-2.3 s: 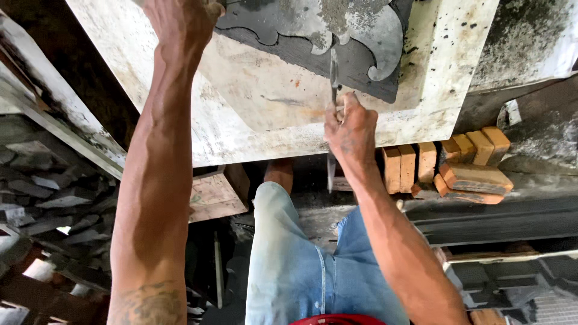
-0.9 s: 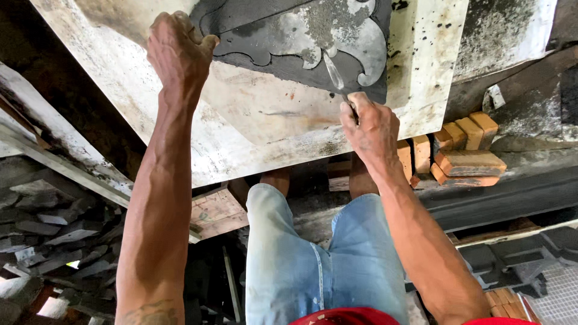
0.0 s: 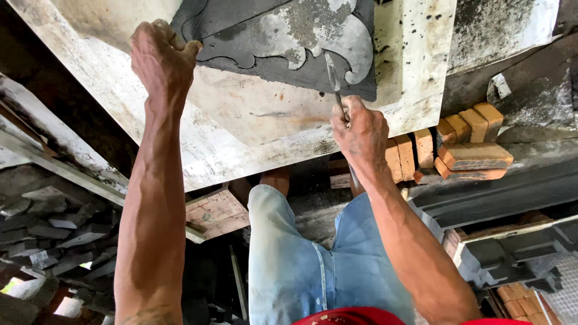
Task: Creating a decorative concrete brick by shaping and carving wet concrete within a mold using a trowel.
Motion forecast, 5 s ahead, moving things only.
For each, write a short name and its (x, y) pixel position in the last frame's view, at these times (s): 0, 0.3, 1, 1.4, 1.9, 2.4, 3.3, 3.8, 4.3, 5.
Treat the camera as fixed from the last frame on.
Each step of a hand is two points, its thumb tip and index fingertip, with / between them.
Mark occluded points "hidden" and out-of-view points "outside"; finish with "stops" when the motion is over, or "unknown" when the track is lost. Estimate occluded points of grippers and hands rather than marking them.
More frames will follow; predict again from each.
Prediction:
slim metal carving trowel: (343, 113) (340, 113) (381, 89) (382, 73) (400, 163) (364, 307) (396, 262) hidden hidden hidden
ornate flat metal template: (312, 32) (312, 32) (312, 32) (311, 32) (355, 93) (300, 228) (364, 253) (336, 260) hidden hidden
left hand: (199, 41)/(178, 48) (202, 41)/(179, 49) (194, 51)/(174, 66) (241, 153)/(227, 171) (257, 196)/(258, 208) (280, 210)/(282, 213) (398, 272)/(390, 263) (337, 240)/(324, 221) (366, 272)/(355, 270) (343, 281)/(341, 270)
right hand: (338, 107)/(341, 107) (334, 104)/(339, 107) (369, 83)/(364, 91) (359, 68)/(370, 80) (375, 152)/(372, 161) (350, 306)/(356, 300) (395, 273)/(390, 257) (342, 272)/(333, 274) (355, 261)/(356, 259) (400, 297)/(394, 290)

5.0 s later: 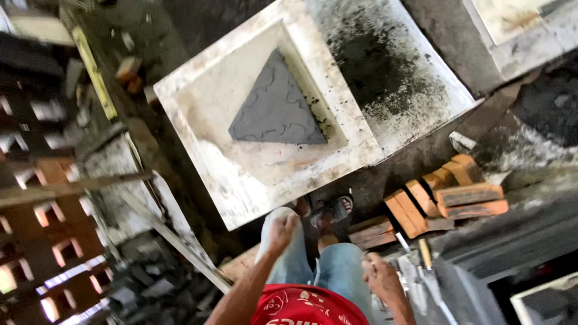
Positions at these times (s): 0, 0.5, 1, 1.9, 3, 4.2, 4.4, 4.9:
slim metal carving trowel: hidden (360, 193) (354, 168) (344, 135) (319, 142) (344, 149) (338, 148) (322, 145)
long curved concrete offcut: hidden hidden hidden (300, 141) (298, 142) (328, 146) (362, 108) hidden
left hand: (295, 218)/(300, 222) (291, 237)/(282, 230) (320, 157)/(322, 158) (322, 148)/(318, 148) (297, 145)/(290, 146) (331, 142)/(320, 143) (358, 109)/(348, 108) (296, 152)/(291, 151)
right hand: (363, 264)/(363, 266) (363, 198)/(365, 199) (349, 137)/(350, 136) (350, 133)/(345, 134) (320, 145)/(322, 146) (352, 152)/(346, 153) (374, 127)/(375, 134) (327, 147)/(328, 148)

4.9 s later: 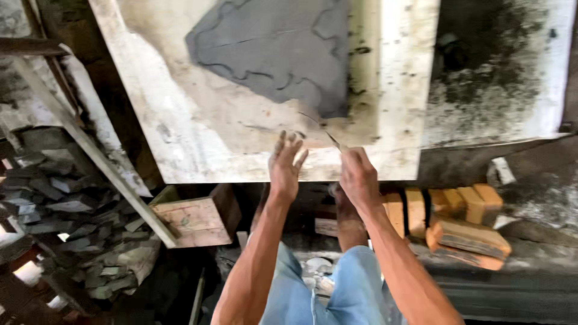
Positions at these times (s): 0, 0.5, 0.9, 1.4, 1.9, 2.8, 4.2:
slim metal carving trowel: (340, 148) (295, 120) (297, 112) (279, 144) (271, 140) (521, 173) (387, 29)
thick dark concrete offcut: (266, 91) (266, 91) (266, 94) (244, 128) (241, 125) (481, 94) hidden
left hand: (295, 143)/(288, 130) (269, 111)/(257, 98) (265, 105)/(252, 95) (239, 125)/(241, 123) (233, 125)/(234, 124) (451, 131)/(427, 118) (385, 227)/(356, 227)
right hand: (347, 154)/(348, 158) (294, 124)/(295, 129) (301, 123)/(296, 122) (287, 149)/(282, 151) (263, 139)/(264, 136) (513, 174)/(518, 167) (388, 31)/(380, 31)

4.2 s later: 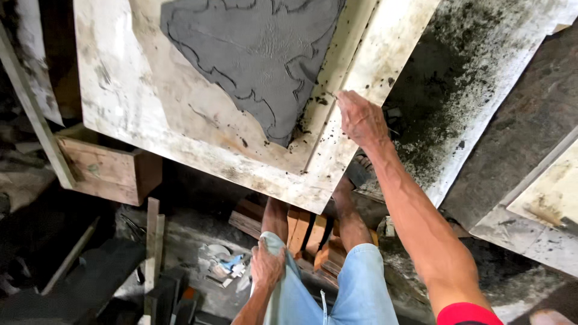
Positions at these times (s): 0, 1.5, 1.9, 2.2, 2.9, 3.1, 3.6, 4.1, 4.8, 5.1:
slim metal carving trowel: (343, 100) (353, 79) (362, 75) (413, 85) (412, 108) (449, 110) (392, 10) (378, 10) (410, 78) (425, 90)
small triangular concrete wedge: (307, 70) (307, 70) (312, 75) (353, 107) (369, 109) hidden hidden hidden hidden hidden
left hand: (282, 248)/(260, 239) (289, 244)/(269, 241) (289, 244)/(267, 239) (288, 243)/(268, 239) (289, 244)/(267, 237) (293, 245)/(271, 235) (285, 232)/(266, 224) (282, 229)/(263, 222) (276, 230)/(257, 220) (275, 231)/(257, 220)
right hand: (344, 103)/(339, 99) (361, 80)/(356, 84) (368, 73)/(363, 79) (409, 85)/(406, 91) (411, 108)/(404, 108) (437, 105)/(429, 110) (384, 1)/(383, 7) (379, 9)/(374, 9) (419, 52)/(416, 47) (436, 69)/(433, 66)

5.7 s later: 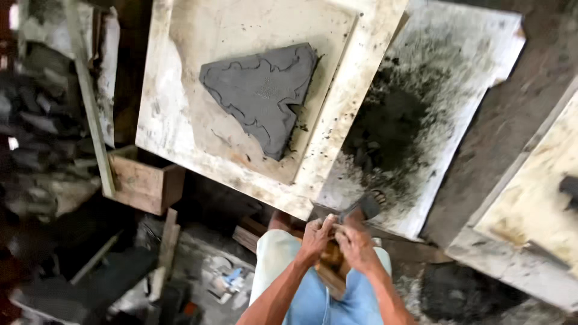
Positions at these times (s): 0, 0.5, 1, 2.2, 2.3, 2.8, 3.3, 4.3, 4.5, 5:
slim metal carving trowel: (338, 229) (440, 268) (519, 248) outside outside outside outside (294, 61) (296, 61) (300, 66)
left hand: (332, 217)/(333, 226) (336, 233)/(343, 244) (336, 267)/(326, 275) (512, 25)/(511, 60) (523, 17)/(521, 51) outside outside outside outside outside
right hand: (339, 230)/(342, 231) (438, 280)/(441, 281) (532, 261)/(525, 261) outside outside outside outside (303, 65)/(304, 64) (306, 67)/(307, 66) (308, 71)/(310, 69)

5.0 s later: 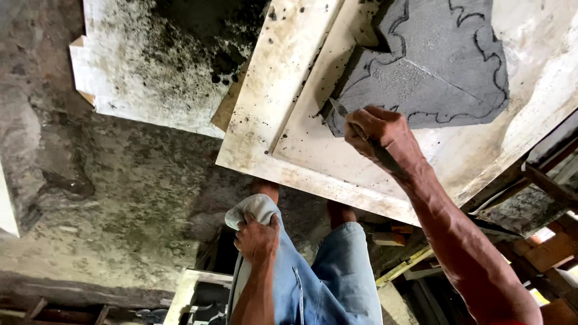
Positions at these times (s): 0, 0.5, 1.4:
slim metal carving trowel: (366, 137) (366, 128) (379, 124)
right hand: (353, 126)/(351, 130) (349, 118)/(349, 123) (357, 111)/(354, 114)

